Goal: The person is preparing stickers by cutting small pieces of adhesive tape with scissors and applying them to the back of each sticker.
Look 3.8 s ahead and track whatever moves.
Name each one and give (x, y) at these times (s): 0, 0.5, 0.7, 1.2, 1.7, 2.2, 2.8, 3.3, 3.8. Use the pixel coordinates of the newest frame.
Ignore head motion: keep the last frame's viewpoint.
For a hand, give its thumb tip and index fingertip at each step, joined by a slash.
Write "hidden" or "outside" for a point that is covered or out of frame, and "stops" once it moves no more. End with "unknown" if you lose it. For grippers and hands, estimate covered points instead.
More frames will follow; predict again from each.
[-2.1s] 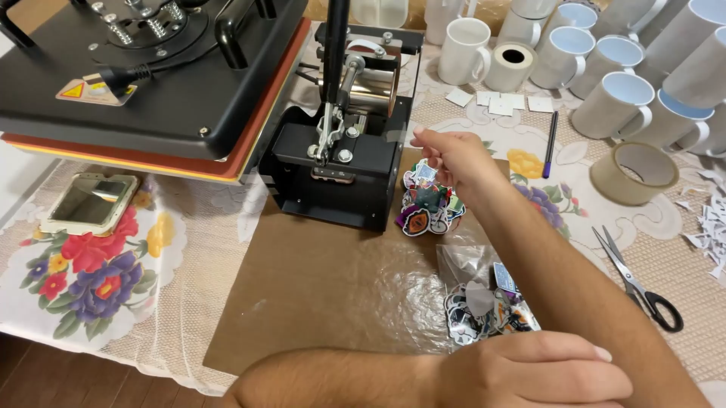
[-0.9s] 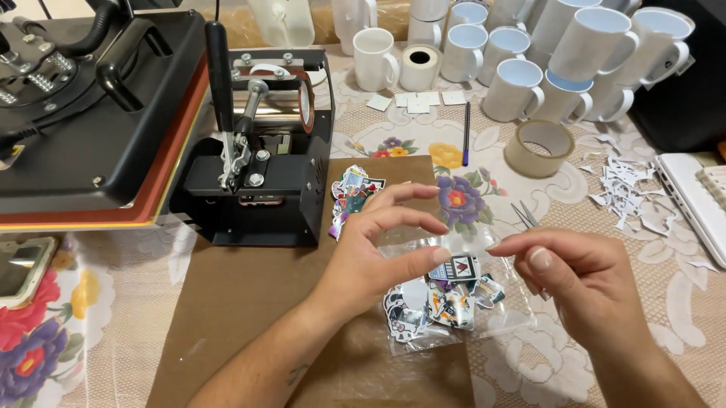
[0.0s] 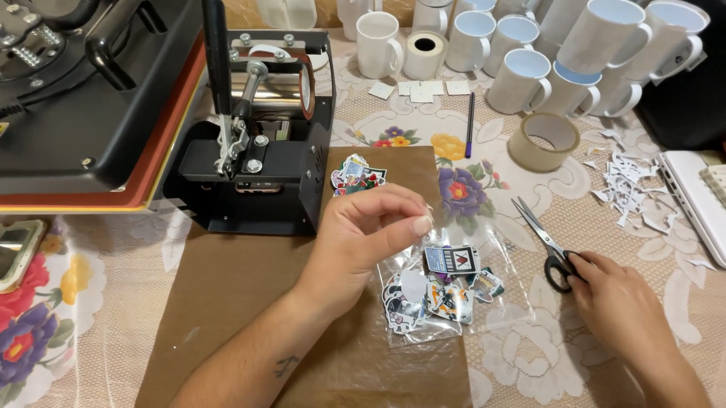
black-handled scissors: (550, 244) (554, 247) (564, 239) (489, 305) (490, 299) (492, 299) (490, 292) (489, 292) (535, 237)
strip of clear tape: (431, 218) (441, 228) (449, 228) (461, 227) (464, 231) (465, 231) (417, 132) (440, 141) (376, 113)
left hand: (426, 227)/(423, 224) (432, 234)/(433, 228) (437, 233)/(437, 231) (440, 236)/(428, 241) (440, 235)/(428, 240) (444, 237)/(433, 240) (435, 238)/(408, 141) (442, 240)/(425, 159) (409, 211)/(360, 136)
right hand: (568, 281)/(572, 255) (559, 276)/(561, 247) (545, 282)/(556, 248) (449, 343)/(460, 308) (449, 326)/(462, 310) (457, 311)/(466, 307) (512, 288)/(504, 277) (504, 298)/(495, 273) (539, 270)/(540, 230)

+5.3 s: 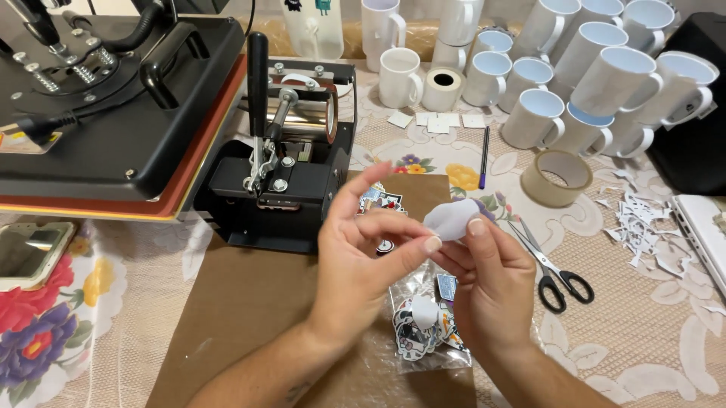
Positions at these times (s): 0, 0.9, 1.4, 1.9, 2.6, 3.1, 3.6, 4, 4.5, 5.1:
black-handled scissors: (546, 263) (546, 263) (546, 263) (546, 263) (546, 263) (541, 264) (544, 265) (554, 299) (500, 331) (500, 328)
strip of clear tape: (392, 156) (387, 159) (387, 159) (374, 149) (450, 243) (460, 268) (465, 274) (476, 270) (485, 285) (483, 282)
orange and black sticker: (451, 219) (440, 225) (431, 230) (427, 236) (468, 295) (475, 295) stops
left hand: (436, 243)/(404, 190) (438, 237)/(422, 221) (440, 237)/(416, 204) (441, 238)/(377, 160) (447, 249)/(446, 248) (456, 276)/(453, 275) (463, 283)/(460, 279) (465, 281)/(467, 275) (467, 292)/(468, 287) (466, 284)/(468, 285)
right hand: (476, 226)/(460, 216) (476, 242)/(467, 229) (465, 251)/(456, 236) (468, 257)/(459, 245) (472, 316)/(467, 295) (553, 285)/(552, 263) (553, 293)/(554, 262) (533, 322)/(537, 280) (453, 368)/(477, 345) (457, 351)/(476, 344)

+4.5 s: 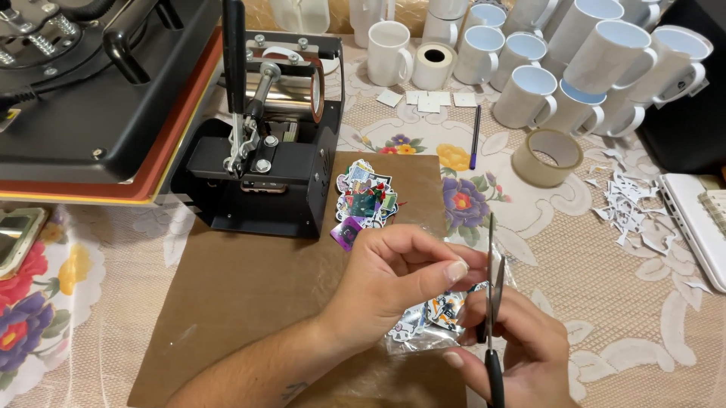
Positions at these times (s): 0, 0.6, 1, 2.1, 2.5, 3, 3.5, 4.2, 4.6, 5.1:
black-handled scissors: (491, 312) (492, 308) (494, 306) (485, 298) (508, 280) (508, 311) (530, 358) (515, 364) (516, 355) (555, 233)
strip of clear tape: (476, 265) (474, 262) (476, 260) (445, 147) (423, 127) (444, 143) (430, 152) (472, 159) (429, 142) (394, 121)
left hand: (458, 273)/(459, 267) (457, 265)/(459, 265) (459, 265)/(460, 262) (448, 256)/(435, 161) (440, 238)/(413, 145) (441, 244)/(433, 160) (442, 295)/(415, 165) (469, 309)/(462, 177) (458, 271)/(428, 156) (430, 245)/(395, 139)
right hand: (443, 349)/(467, 325) (447, 332)/(466, 324) (451, 320)/(470, 315) (508, 295)/(499, 286) (535, 288)/(527, 275) (525, 304)/(524, 290) outside/(507, 396) outside outside/(500, 391) (551, 273)/(560, 239)

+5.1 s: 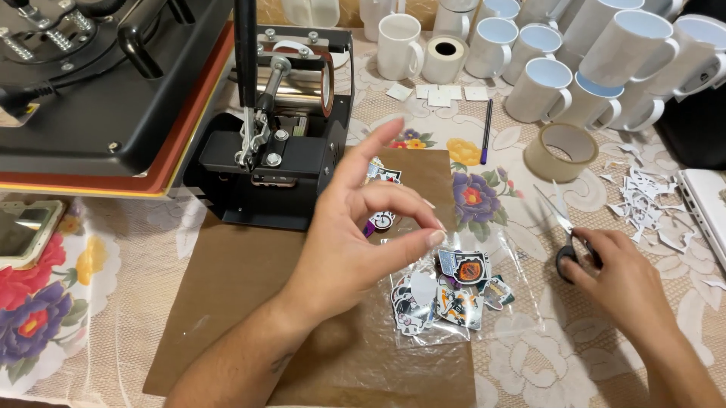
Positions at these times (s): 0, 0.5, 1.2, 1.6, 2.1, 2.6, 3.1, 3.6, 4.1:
strip of clear tape: (405, 111) (381, 92) (371, 90) (382, 101) (384, 103) (373, 98) (422, 171) (449, 232) (463, 250)
purple square sticker: (369, 228) (356, 222) (400, 181) (438, 195) (440, 207) (435, 218) (470, 247) (464, 276) (464, 276)
left hand: (440, 235)/(406, 130) (417, 216)/(373, 102) (415, 219)/(396, 159) (439, 226)/(378, 112) (439, 224)/(378, 114) (449, 239)/(369, 108) (425, 208)/(420, 175) (445, 238)/(444, 233) (462, 256)/(461, 248)
right hand: (562, 268)/(572, 233) (402, 245)/(387, 247) (431, 191)/(422, 198) (478, 224)/(466, 202) (472, 240)/(465, 213) (469, 256)/(471, 229) (495, 277)/(483, 258) (564, 265)/(576, 255) (564, 270)/(581, 247)

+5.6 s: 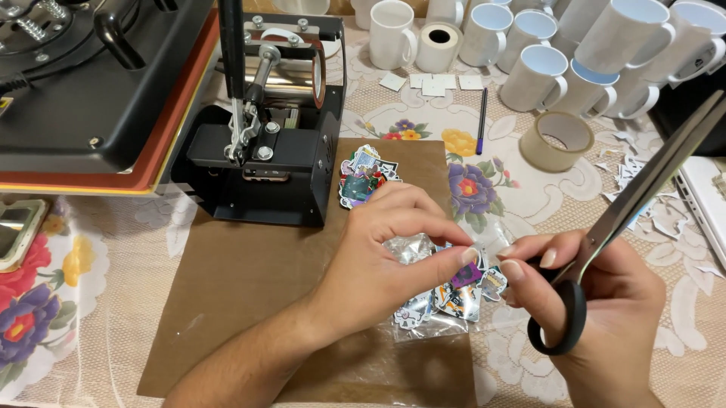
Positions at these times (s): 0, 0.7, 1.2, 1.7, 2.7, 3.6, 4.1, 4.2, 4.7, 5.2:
black-handled scissors: (588, 249) (495, 315) (491, 301) (492, 299) (499, 283) (489, 318) (533, 225) (522, 225) (531, 229) (531, 229)
strip of clear tape: (488, 245) (479, 223) (485, 269) (485, 272) (427, 122) (494, 172) (379, 94) (380, 86) (352, 72) (363, 75)
left hand: (474, 253)/(469, 246) (463, 244)/(466, 238) (479, 268)/(485, 259) (481, 269)/(489, 260) (443, 226)/(424, 143) (464, 260)/(475, 181) (402, 200)/(364, 113) (399, 198)/(358, 113) (380, 182)/(324, 98) (388, 189)/(340, 91)
right hand: (508, 269)/(549, 271) (454, 356)/(469, 324) (445, 320)/(461, 306) (446, 316)/(466, 316) (501, 280)/(507, 283) (495, 298)/(495, 297) (553, 246)/(546, 245) (528, 230)/(535, 244) (354, 186)/(356, 181) (391, 198)/(381, 200)

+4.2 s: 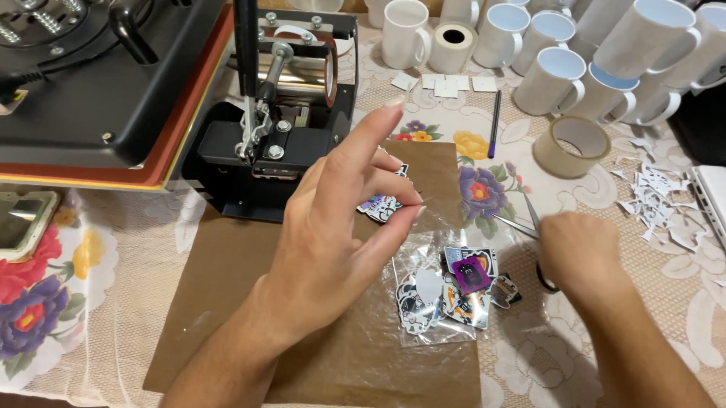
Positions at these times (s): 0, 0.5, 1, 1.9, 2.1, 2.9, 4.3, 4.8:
strip of clear tape: (407, 92) (381, 77) (391, 81) (433, 121) (428, 120) (431, 124) hidden hidden
dark green sticker: hidden hidden hidden (473, 229) (474, 229) (500, 251) (497, 270) (497, 270)
left hand: (420, 205)/(385, 119) (403, 189)/(354, 104) (410, 197)/(369, 97) (466, 234)/(428, 129) (466, 234)/(424, 126) (442, 210)/(420, 134) (514, 289)/(506, 280) (379, 215)/(391, 185)
right hand: (543, 238)/(549, 253) (368, 189)/(369, 183) (405, 203)/(395, 204) (485, 251)/(482, 219) (484, 253)/(483, 222) (516, 274)/(516, 254) (531, 283)/(531, 292) (516, 249)/(526, 255)

